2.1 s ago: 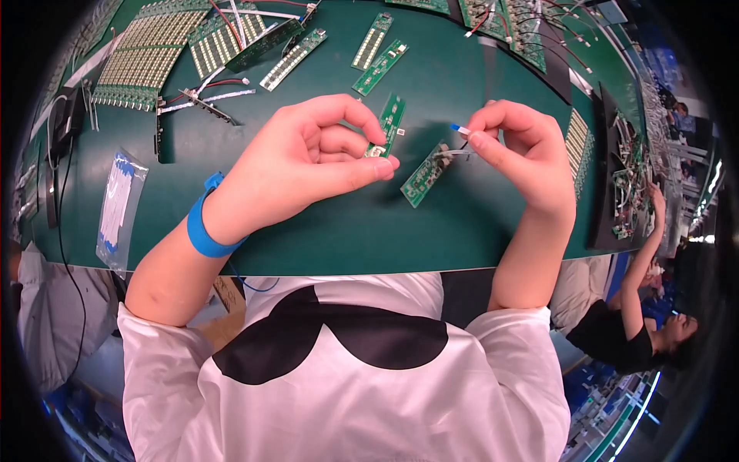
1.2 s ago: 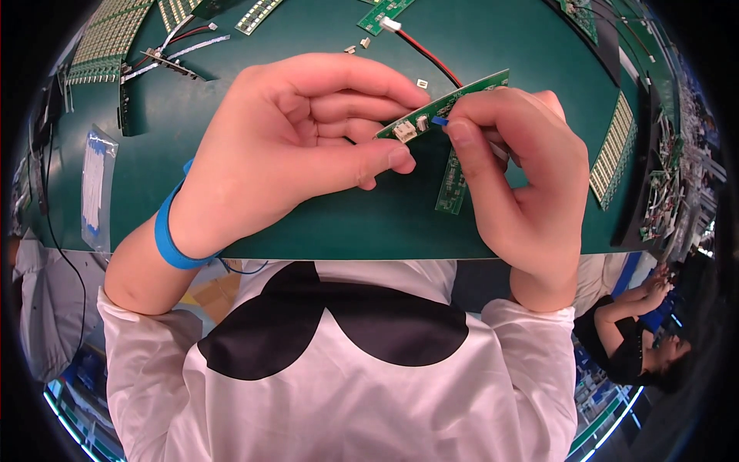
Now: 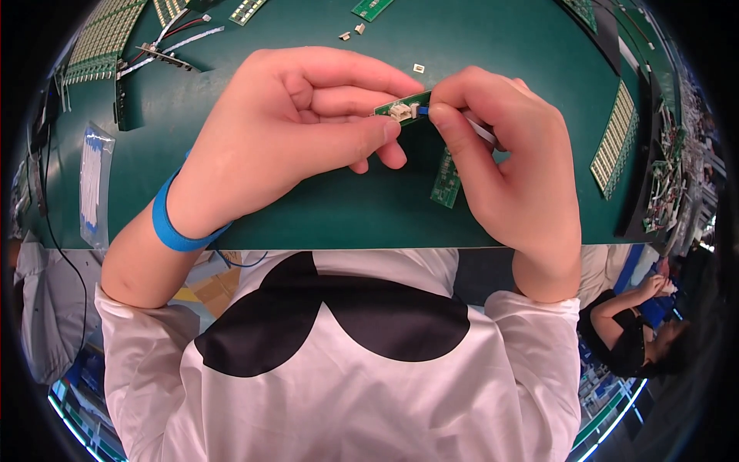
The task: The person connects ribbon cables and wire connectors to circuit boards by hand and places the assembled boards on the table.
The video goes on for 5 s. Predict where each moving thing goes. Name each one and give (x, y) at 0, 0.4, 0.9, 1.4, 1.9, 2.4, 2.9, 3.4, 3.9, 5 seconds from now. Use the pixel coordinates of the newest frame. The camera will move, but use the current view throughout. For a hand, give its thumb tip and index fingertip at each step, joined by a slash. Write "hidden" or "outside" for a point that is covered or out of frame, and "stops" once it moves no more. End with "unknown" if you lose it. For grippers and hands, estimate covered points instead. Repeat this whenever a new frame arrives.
narrow green circuit board with white socket: (420, 102) (414, 104) (402, 101) (390, 95) (390, 90) (372, 104) (332, 45) (372, 101) (391, 131) (387, 129)
green circuit board with ribbon cable and red-black wire: (447, 176) (445, 181) (436, 194) (446, 186) (455, 177) (443, 172) (393, 144) (427, 152) (516, 102) hidden
left hand: (386, 128)/(416, 88) (384, 126)/(413, 89) (382, 128)/(405, 88) (388, 104)/(394, 84) (371, 100)/(375, 78) (359, 123)/(395, 84) (333, 91)/(355, 29) (378, 180)/(394, 57) (373, 215)/(414, 101) (387, 170)/(396, 112)
right hand: (446, 114)/(448, 114) (439, 111)/(443, 112) (427, 106)/(435, 111) (426, 120)/(421, 109) (463, 87)/(477, 97) (422, 131)/(422, 118) (585, 30)/(523, 41) (440, 142)/(450, 129) (430, 148)/(442, 126) (417, 144)/(421, 132)

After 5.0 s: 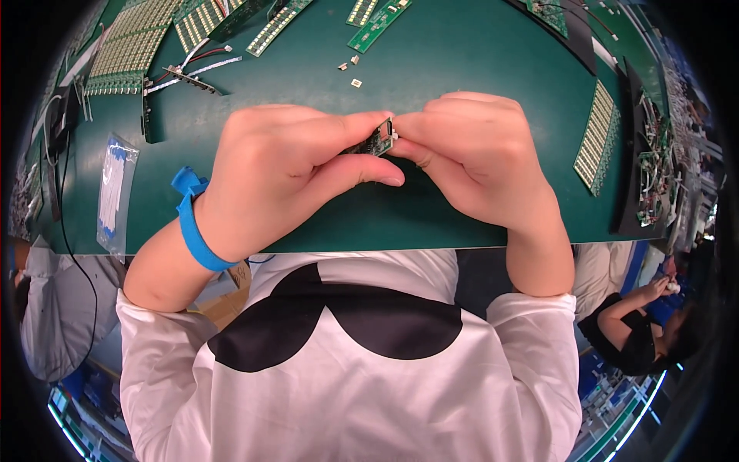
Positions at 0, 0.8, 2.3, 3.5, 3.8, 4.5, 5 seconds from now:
narrow green circuit board with white socket: (378, 139) (375, 199) (411, 88) (649, 92) (664, 97) (619, 80) (631, 97)
green circuit board with ribbon cable and red-black wire: hidden (399, 198) (478, 194) hidden hidden (629, 72) (641, 84)
left hand: (379, 172)/(384, 125) (380, 186)/(395, 148) (326, 70)/(355, 58) (352, 100)/(363, 78) (351, 101)/(362, 83) (359, 106)/(371, 90) (365, 106)/(377, 95)
right hand: (403, 150)/(405, 140) (400, 169)/(396, 180) (510, 147)/(483, 152) (687, 158)/(684, 149) (687, 111)/(683, 101) (642, 83)/(637, 78) (651, 100)/(647, 100)

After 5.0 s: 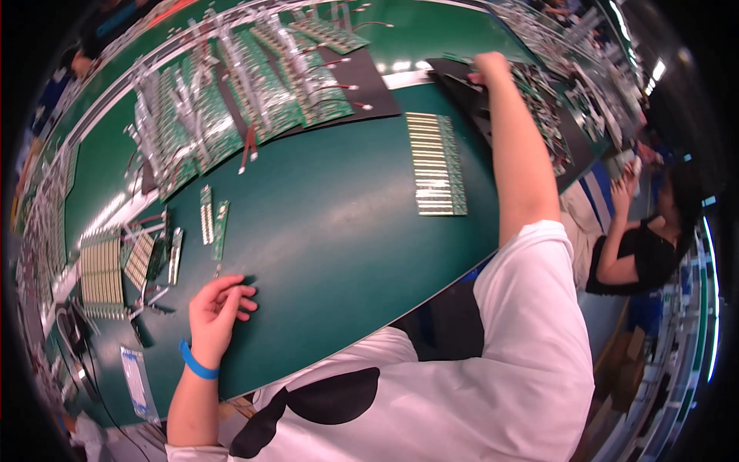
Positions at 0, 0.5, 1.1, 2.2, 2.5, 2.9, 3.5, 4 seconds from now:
narrow green circuit board with white socket: (460, 80) (443, 81) (443, 81) (443, 81) (443, 81) hidden hidden hidden
narrow green circuit board with white socket: (221, 230) (221, 230) (221, 230) (221, 230) (221, 230) (221, 230) (206, 262) (194, 295)
narrow green circuit board with LED row: (207, 215) (207, 215) (207, 215) (207, 215) (207, 215) (207, 215) (206, 210) (235, 241)
heap of wired green circuit boards: (537, 113) (537, 110) (529, 107) (528, 105) (528, 103) (517, 107) stops
left hand: (239, 291)/(244, 277) (232, 291)/(236, 280) (228, 292)/(231, 283) (229, 294)/(233, 284) (233, 294)/(235, 285) (246, 289)/(252, 281) (204, 287)/(210, 296) (200, 318)/(173, 291)
right hand: (475, 63)/(475, 65) (521, 110)/(543, 100) (525, 114)/(532, 106) (540, 142)/(560, 142) (550, 140)/(559, 134) (563, 141)/(571, 140) (209, 221)/(217, 204) (206, 286)/(188, 288)

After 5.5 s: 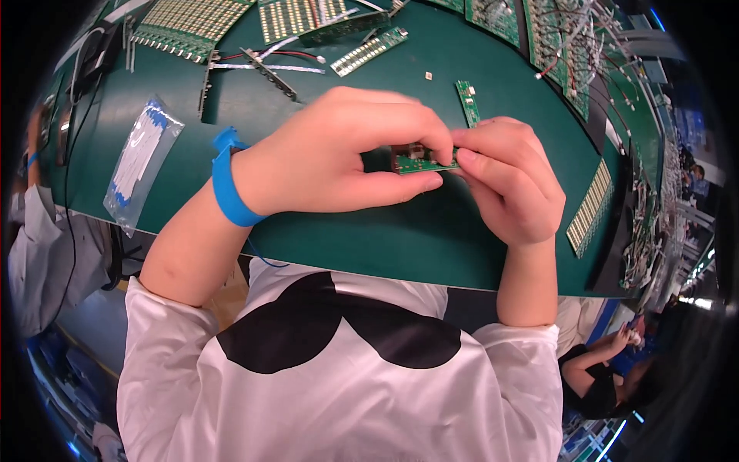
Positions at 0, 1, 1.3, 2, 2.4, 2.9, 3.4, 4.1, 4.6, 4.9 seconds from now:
narrow green circuit board with white socket: (425, 163) (396, 325) (412, 313) (410, 261) (422, 231) (434, 199) (443, 164) (443, 122) (439, 122) (437, 124)
green circuit board with ribbon cable and red-black wire: (269, 75) (265, 72) outside (543, 192) (525, 205) (518, 178) (520, 169) (533, 166) (531, 179) (528, 177)
left hand: (424, 180)/(437, 160) (352, 323)/(381, 310) (378, 308)/(402, 297) (388, 258)/(401, 256) (403, 231)/(417, 223) (412, 201)/(422, 190) (422, 160)/(433, 149) (422, 122)/(432, 110) stops
right hand: (454, 165)/(467, 153) (281, 99)/(306, 89) (392, 11)/(385, 12) (539, 213)/(548, 197) (520, 238)/(507, 217) (502, 202)/(506, 197) (512, 193)/(509, 172) (518, 180)/(531, 176) (524, 183)/(533, 179) (506, 190)/(512, 166)

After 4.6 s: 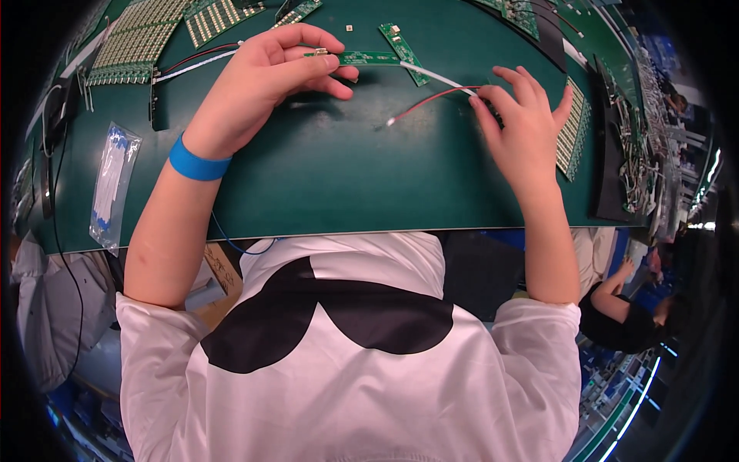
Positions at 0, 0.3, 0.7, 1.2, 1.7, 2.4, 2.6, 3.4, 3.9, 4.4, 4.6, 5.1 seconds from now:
narrow green circuit board with white socket: (356, 58) (355, 61) (357, 64) (354, 71) (358, 80) (375, 139) (387, 163) (395, 148) (394, 148) (393, 149) (395, 113) (375, 91)
green circuit board with ribbon cable and red-black wire: (485, 98) (481, 97) (479, 105) (475, 115) (471, 125) (476, 110) (469, 112) (433, 129) (403, 90) (422, 112) (443, 94) (426, 85)
left hand: (334, 59)/(343, 52) (334, 62)/(344, 51) (336, 64)/(345, 56) (338, 74)/(344, 66) (339, 83)/(347, 73) (354, 137)/(372, 125) (363, 155)/(385, 125) (378, 144)/(401, 138) (377, 143)/(388, 147) (366, 151)/(394, 96) (361, 122)/(383, 67) (354, 112)/(378, 97)
right hand: (480, 105)/(489, 99) (463, 116)/(460, 90) (404, 108)/(401, 89) (411, 100)/(412, 91) (468, 98)/(466, 85) (473, 94)/(469, 75) (466, 94)/(454, 73) (425, 108)/(410, 86) (369, 142)/(352, 125) (424, 89)/(419, 84) (458, 71)/(452, 62) (427, 102)/(412, 76)

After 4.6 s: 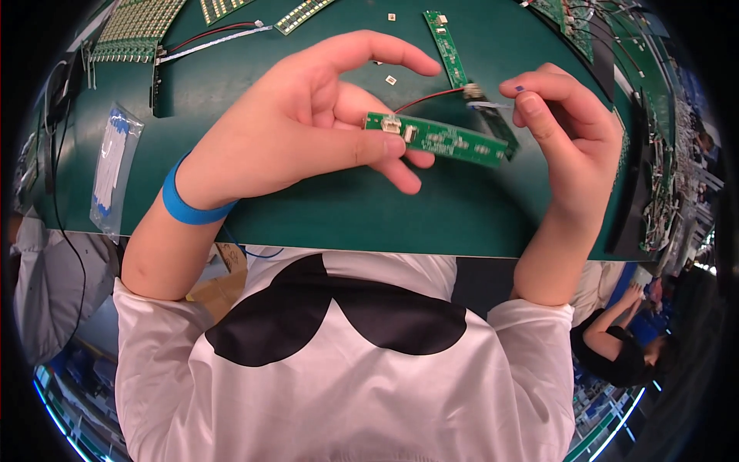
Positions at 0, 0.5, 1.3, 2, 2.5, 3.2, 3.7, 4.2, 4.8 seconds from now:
narrow green circuit board with white socket: (436, 139) (415, 104) (426, 117) (424, 118) (423, 121) (423, 121) (427, 116) (424, 113) (424, 118)
green circuit board with ribbon cable and red-black wire: (494, 121) (477, 107) (483, 125) (470, 89) (469, 89) (468, 87) (466, 90) (464, 91) hidden
left hand: (395, 148)/(429, 75) (386, 126)/(417, 111) (407, 131)/(419, 120) (411, 123)/(421, 129) (413, 127)/(423, 130) (412, 129)/(424, 129) (416, 125)/(427, 123) (414, 120)/(427, 118) (412, 126)/(426, 124)
right hand: (516, 98)/(512, 84) (473, 125)/(461, 92) (454, 125)/(455, 124) (445, 124)/(449, 127) (442, 123)/(448, 129) (440, 122)/(446, 127) (448, 121)/(451, 123) (448, 122)/(448, 118) (439, 125)/(446, 127)

